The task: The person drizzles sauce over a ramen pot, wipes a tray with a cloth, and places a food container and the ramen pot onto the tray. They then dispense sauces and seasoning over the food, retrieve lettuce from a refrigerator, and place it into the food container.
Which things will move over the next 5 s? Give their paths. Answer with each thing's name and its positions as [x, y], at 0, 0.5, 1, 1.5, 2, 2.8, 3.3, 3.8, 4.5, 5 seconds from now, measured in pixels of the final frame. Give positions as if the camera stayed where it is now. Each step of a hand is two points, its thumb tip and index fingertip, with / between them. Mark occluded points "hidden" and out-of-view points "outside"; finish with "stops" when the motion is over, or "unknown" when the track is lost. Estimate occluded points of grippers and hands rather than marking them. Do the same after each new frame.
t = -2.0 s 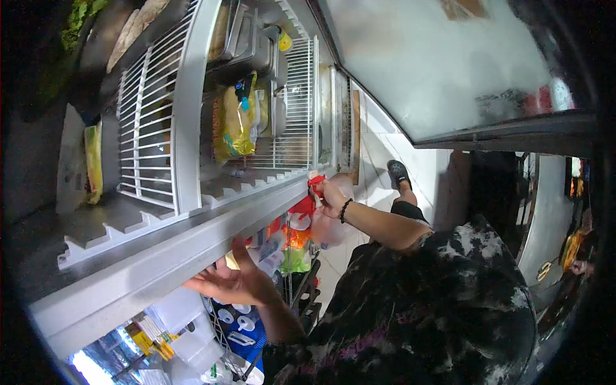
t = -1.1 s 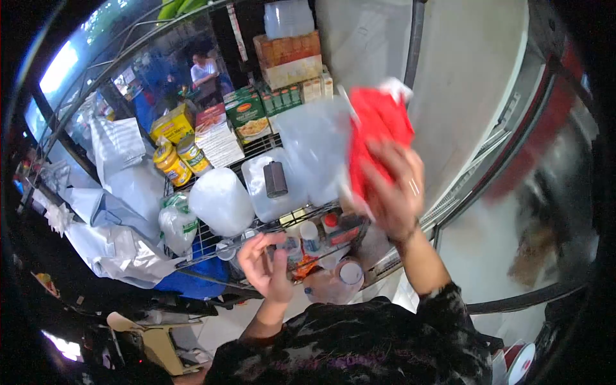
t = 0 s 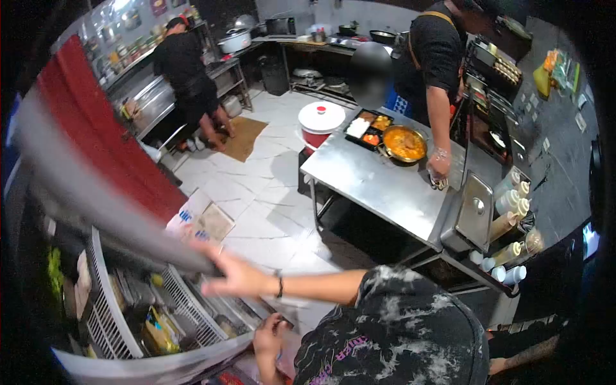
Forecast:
glass refrigerator door: [120, 212] [153, 270] [153, 270] [153, 270] [153, 270] [153, 270] [153, 270] hidden hidden hidden
squeeze bottle of dark sauce: [507, 183] [507, 183] [507, 183] [509, 182] [513, 173] [431, 152] [433, 160] [422, 161] [415, 157] [412, 151]
small bottle cap: hidden hidden hidden hidden hidden hidden [375, 163] [350, 156] stops
gold ramen pot: [404, 144] [404, 144] [404, 144] [404, 142] [403, 143] [401, 160] stops
left hand: [285, 323]/[279, 318] [351, 252]/[345, 242] [377, 179]/[369, 168] [378, 149]/[379, 151] [386, 157]/[386, 160] [401, 186]/[401, 190] [371, 160]/[372, 161] [349, 157]/[349, 155] [352, 161]/[351, 158] [353, 161]/[353, 158]
right hand: [207, 290]/[196, 242] [354, 249]/[337, 243] [415, 157]/[417, 147] [510, 167]/[523, 170] [520, 156]/[533, 160] [436, 144]/[440, 134] [431, 147]/[436, 143] [424, 154]/[425, 144] [421, 148]/[423, 139] [418, 140]/[419, 132]

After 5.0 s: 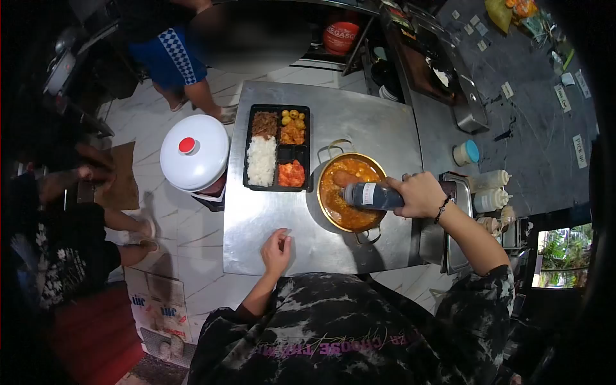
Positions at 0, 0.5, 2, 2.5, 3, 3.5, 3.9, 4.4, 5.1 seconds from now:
squeeze bottle of dark sauce: [377, 196] [371, 191] [399, 181] [410, 203] [408, 219] [401, 189] [397, 187] [444, 208] [535, 178]
left hand: [288, 237]/[285, 231] [287, 237]/[284, 232] [289, 238]/[287, 233] [291, 239]/[287, 232] [291, 239]/[287, 232] [291, 239]/[288, 232] [292, 239]/[288, 233] [285, 239]/[280, 231] [337, 260]/[330, 256]
right hand: [399, 208]/[394, 182] [393, 204]/[390, 180] [416, 198]/[414, 181] [426, 214]/[422, 192] [426, 220]/[421, 202] [415, 199]/[413, 181] [410, 191]/[409, 179] [443, 226]/[446, 194] [517, 180]/[531, 171]

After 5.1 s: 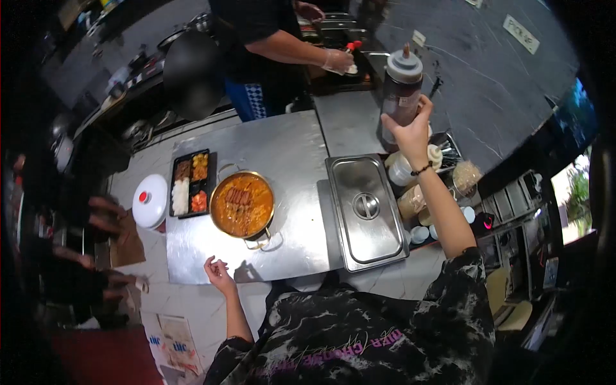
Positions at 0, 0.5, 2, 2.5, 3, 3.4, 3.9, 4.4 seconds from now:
squeeze bottle of dark sauce: [400, 96] [394, 118] hidden hidden hidden hidden hidden hidden
black serving tray: hidden hidden [254, 263] [249, 263] [254, 259] [251, 262] [248, 265] [235, 281]
left hand: [219, 260]/[214, 257] [234, 309]/[229, 308] [283, 354]/[282, 354] [294, 356]/[291, 356] [288, 355]/[285, 355] [293, 355]/[289, 355] [291, 354]/[288, 353] [296, 355]/[294, 355]
right hand: [385, 117]/[413, 94] [385, 130]/[407, 110] [298, 293]/[300, 291] [263, 278]/[262, 273] [267, 271]/[264, 269] [263, 275]/[259, 271] [260, 281]/[258, 279] [250, 294]/[244, 294]

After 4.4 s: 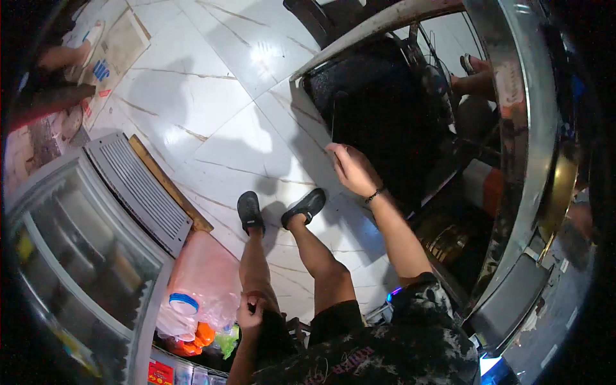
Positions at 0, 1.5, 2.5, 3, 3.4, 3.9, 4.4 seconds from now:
black serving tray: [380, 140] hidden hidden outside outside outside hidden
right hand: [335, 166]/[325, 152] outside unknown

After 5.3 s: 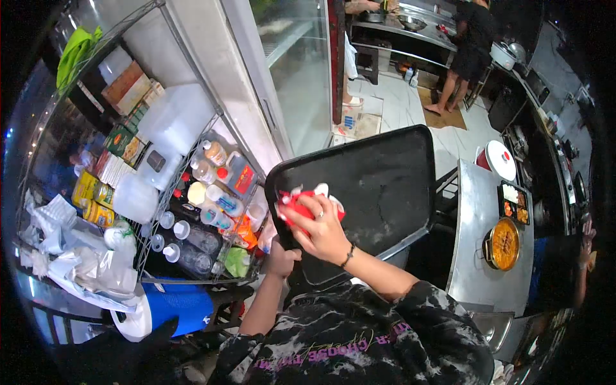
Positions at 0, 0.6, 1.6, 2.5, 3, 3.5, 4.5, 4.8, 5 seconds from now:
red and white cloth: [308, 209] [382, 139] [359, 209] [356, 169] [380, 143] [342, 226] [343, 222] [337, 205] [316, 170]
black serving tray: [356, 202] [320, 215] [307, 192] [319, 204] [326, 214] [321, 200] [297, 217] [272, 239] [256, 247]
left hand: [301, 253]/[297, 223] [275, 281]/[267, 247] [276, 262]/[264, 235] [276, 281]/[272, 244] [277, 277]/[275, 239] [269, 241]/[268, 225] [243, 258]/[251, 243] [224, 272]/[227, 262] [222, 279]/[219, 274]
right hand: [297, 228]/[286, 209] [374, 160]/[374, 141] [363, 226]/[357, 209] [355, 194]/[349, 178] [366, 170]/[362, 155] [351, 246]/[337, 237] [349, 240]/[342, 232] [327, 215]/[324, 209] [300, 179]/[298, 174]

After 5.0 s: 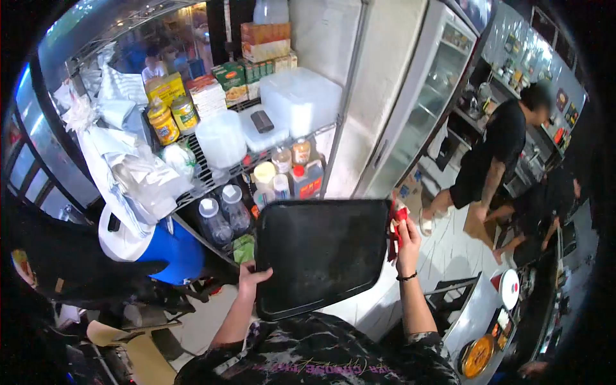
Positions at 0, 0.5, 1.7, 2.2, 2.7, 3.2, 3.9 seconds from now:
red and white cloth: [398, 221] hidden [312, 85] hidden hidden hidden hidden
black serving tray: [322, 256] [287, 250] [323, 239] [414, 244] [446, 289] [460, 301] [458, 304]
left hand: [271, 267]/[267, 259] [240, 236]/[244, 221] [298, 226]/[308, 209] [416, 217]/[417, 211] [467, 245]/[469, 245] [492, 268]/[491, 268] [495, 278]/[495, 278]
right hand: [397, 223]/[394, 218] [359, 262]/[359, 259] [409, 225]/[418, 215] [458, 353]/[456, 351] [448, 339]/[448, 341] [452, 327]/[452, 331] [464, 357]/[462, 356]

